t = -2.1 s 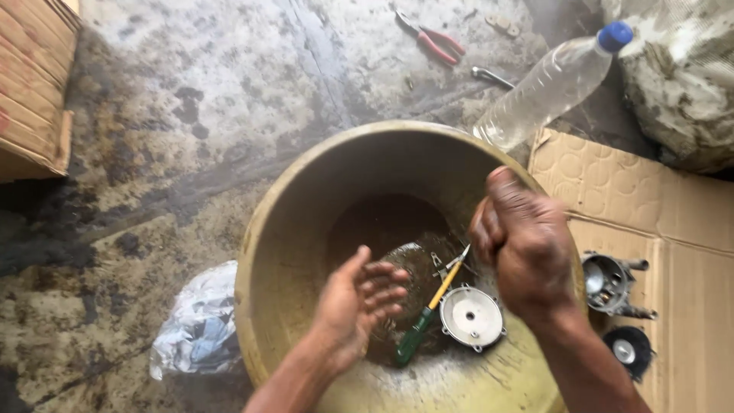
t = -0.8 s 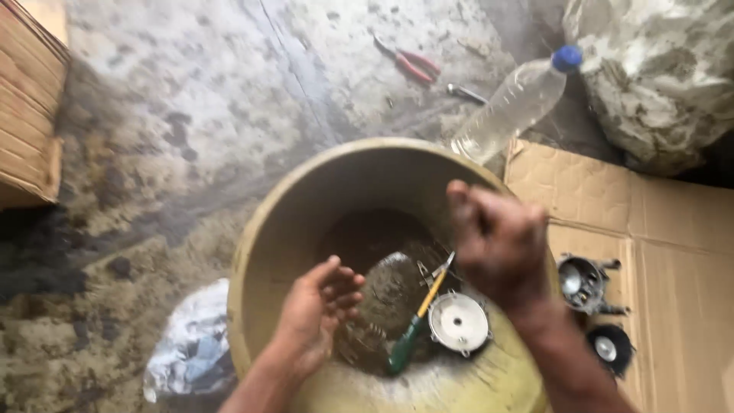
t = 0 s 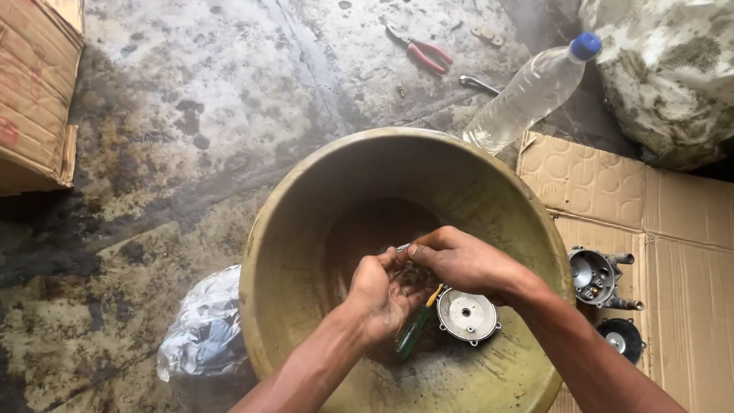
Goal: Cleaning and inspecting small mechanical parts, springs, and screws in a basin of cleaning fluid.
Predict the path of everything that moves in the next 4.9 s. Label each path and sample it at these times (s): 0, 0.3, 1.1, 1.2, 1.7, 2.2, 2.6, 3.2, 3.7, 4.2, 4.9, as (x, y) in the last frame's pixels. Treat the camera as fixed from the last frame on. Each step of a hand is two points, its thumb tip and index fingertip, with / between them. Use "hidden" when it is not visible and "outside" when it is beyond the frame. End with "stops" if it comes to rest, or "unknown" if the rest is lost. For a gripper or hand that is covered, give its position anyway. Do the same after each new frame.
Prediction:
clear plastic bottle with blue cap: (530, 96) (530, 96) (530, 96) (530, 96) (530, 96) (530, 96) (530, 96) (508, 112) (561, 103) (589, 189) (633, 179)
bunch of small screws: (411, 276) (410, 276) (358, 287) (357, 288) (367, 278) (378, 278) (378, 285) (379, 286) (379, 280) (384, 272) (385, 266)
left hand: (390, 251)/(420, 253) (395, 255)/(424, 247) (343, 263)/(365, 269) (341, 262)/(363, 269) (353, 256)/(372, 259) (364, 253)/(385, 258) (374, 254)/(385, 265) (372, 257)/(386, 266) (371, 249)/(386, 262) (378, 250)/(399, 251) (378, 247)/(394, 245)
right hand: (410, 254)/(402, 266) (413, 250)/(406, 260) (374, 230)/(379, 213) (378, 224)/(379, 216) (396, 248)/(380, 244) (468, 231)/(456, 230) (599, 95)/(552, 121) (533, 108)/(504, 142) (563, 139)/(523, 130) (478, 266)/(505, 218) (521, 250)/(548, 177)

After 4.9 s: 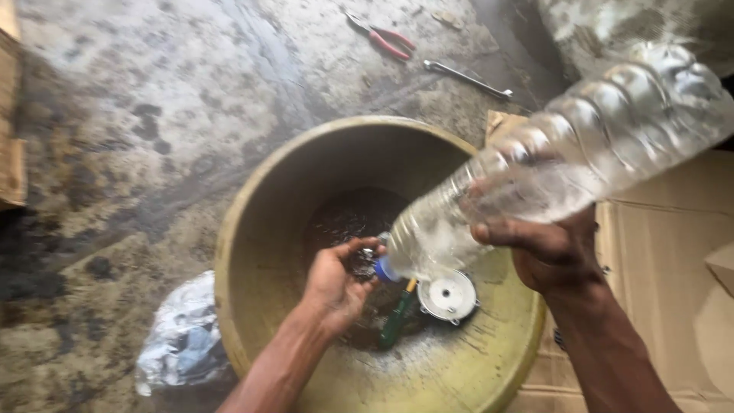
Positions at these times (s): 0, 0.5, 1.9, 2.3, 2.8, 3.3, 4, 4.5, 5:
clear plastic bottle with blue cap: (556, 164) (544, 159) (497, 179) (496, 177) (494, 156) (477, 71) (478, 64) stops
bunch of small screws: (362, 263) (366, 263) (361, 264) (365, 261) (367, 246) (361, 276) (363, 255) (365, 214) (432, 205)
left hand: (354, 245)/(369, 242) (348, 240)/(371, 243) (355, 242)/(369, 243) (363, 228)/(379, 236) (357, 205)/(388, 221) (346, 247)/(375, 259) (340, 229)/(371, 235) (340, 204)/(362, 201) (397, 194)/(412, 211)
right hand: (484, 236)/(504, 163) (491, 230)/(523, 151) (489, 216)/(504, 158) (479, 221)/(494, 154) (507, 147)/(488, 135) (487, 56)/(474, 83) (461, 158)/(437, 172) (411, 245)/(398, 253) (392, 304)/(388, 298)

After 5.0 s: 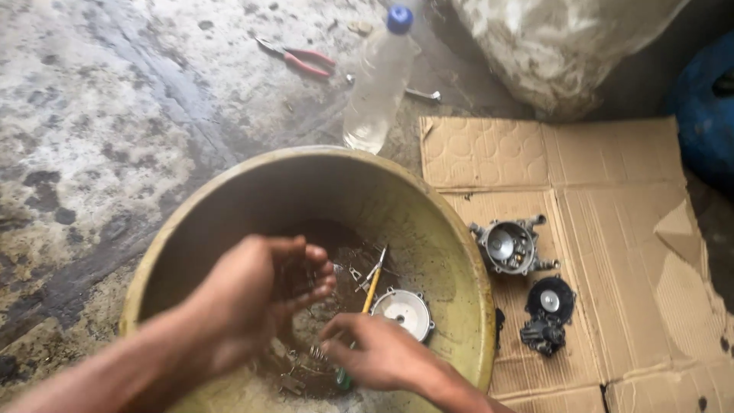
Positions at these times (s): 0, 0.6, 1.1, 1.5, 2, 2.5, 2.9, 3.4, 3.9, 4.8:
bunch of small screws: (298, 279) (369, 265) (432, 253) stops
small tapered slotted metal lever: (356, 275) (356, 275) (356, 275) (356, 275) (356, 275) (345, 294) (335, 311) (308, 351) (309, 369) (305, 348)
left hand: (296, 240)/(314, 257) (340, 116)/(355, 128) (349, 128)/(351, 146) (257, 282)/(258, 280) (227, 405)/(222, 380) (302, 392)/(300, 360) (273, 345)/(269, 329) (306, 362)/(302, 342) (300, 367)/(305, 343) (294, 356)/(301, 349)

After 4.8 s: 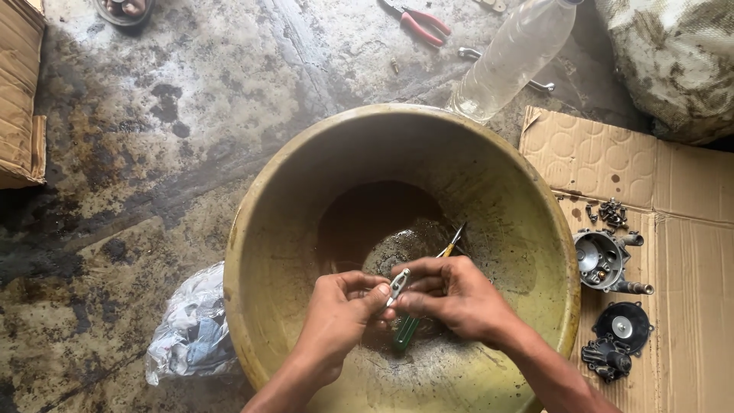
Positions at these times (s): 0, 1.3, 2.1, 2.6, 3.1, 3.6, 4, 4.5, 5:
small tapered slotted metal lever: (397, 287) (344, 249) (338, 259) (332, 263) (367, 281) (371, 282) (366, 273) (348, 256) (356, 258)
left hand: (387, 290)/(390, 287) (346, 265)/(348, 256) (353, 265)/(354, 267) (350, 266)/(348, 263) (359, 271)/(372, 271) (377, 290)/(380, 278) (379, 290)/(386, 294) (361, 274)/(365, 266) (367, 273)/(358, 273)
right hand: (404, 297)/(393, 278) (423, 276)/(405, 258) (371, 218)/(361, 203) (397, 222)/(386, 211) (421, 283)/(410, 269) (416, 285)/(409, 271) (411, 303)/(405, 293) (499, 241)/(482, 222) (471, 238)/(464, 223)

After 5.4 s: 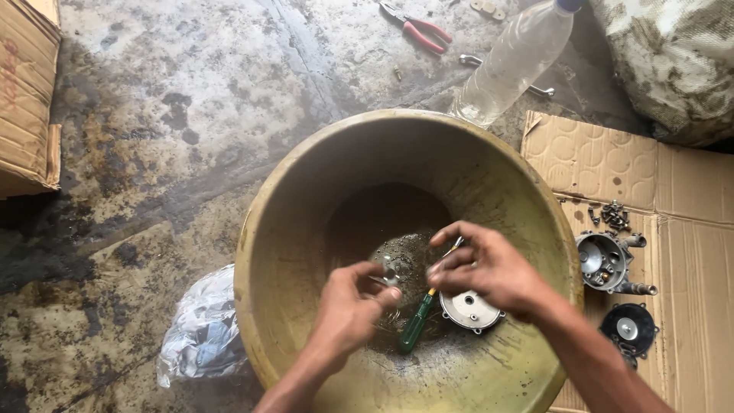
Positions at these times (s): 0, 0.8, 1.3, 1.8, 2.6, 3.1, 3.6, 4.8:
small tapered slotted metal lever: (385, 280) (403, 276) (391, 268) (346, 243) (328, 238) (316, 239) (305, 236) (334, 242)
small flat metal lever: (441, 256) (441, 256) (441, 256) (441, 256) (416, 266) hidden hidden (385, 245)
thin metal pin: (452, 249) (435, 258) (398, 250) (363, 242) (343, 236) (330, 236) (319, 231) hidden
left hand: (396, 290)/(383, 268) (414, 299)/(412, 287) (403, 283)/(401, 276) (361, 255)/(369, 265) (346, 247)/(356, 255) (334, 248)/(343, 255) (323, 246)/(333, 251) (351, 252)/(359, 261)
right hand: (437, 275)/(435, 245) (422, 278)/(415, 251) (403, 269)/(408, 263) (379, 325)/(365, 306) (428, 274)/(434, 275) (391, 209)/(391, 204) (376, 202)/(361, 196) (389, 234)/(382, 233)

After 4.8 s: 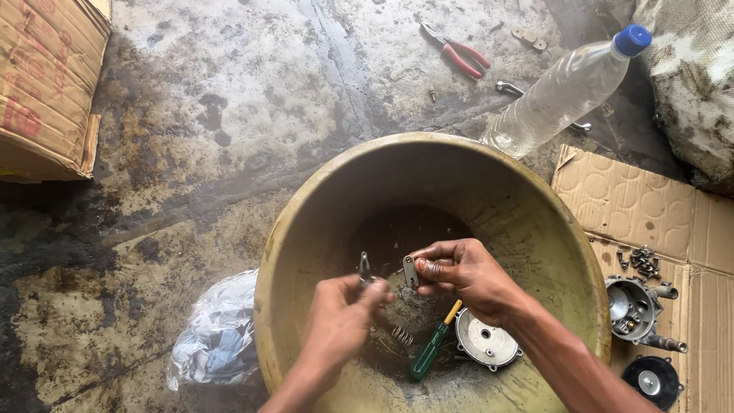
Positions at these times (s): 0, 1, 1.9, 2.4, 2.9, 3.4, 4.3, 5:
small tapered slotted metal lever: (365, 270) (374, 284) (411, 311) (400, 304) (378, 283) (376, 282) (373, 282) (387, 291)
small flat metal lever: (411, 273) (393, 283) hidden hidden (435, 282) (438, 263) (432, 224) (445, 271)
left hand: (381, 283)/(388, 293) (395, 296)/(396, 308) (409, 330)/(402, 327) (408, 328)/(400, 328) (390, 300)/(395, 312) (382, 296)/(392, 310) (381, 295)/(389, 308) (385, 304)/(389, 293)
right hand: (421, 267)/(411, 264) (435, 259)/(428, 268) (420, 294)/(408, 289) (448, 274)/(429, 266) (431, 259)/(419, 272) (439, 270)/(425, 253) (422, 239)/(420, 231) (430, 277)/(427, 267)

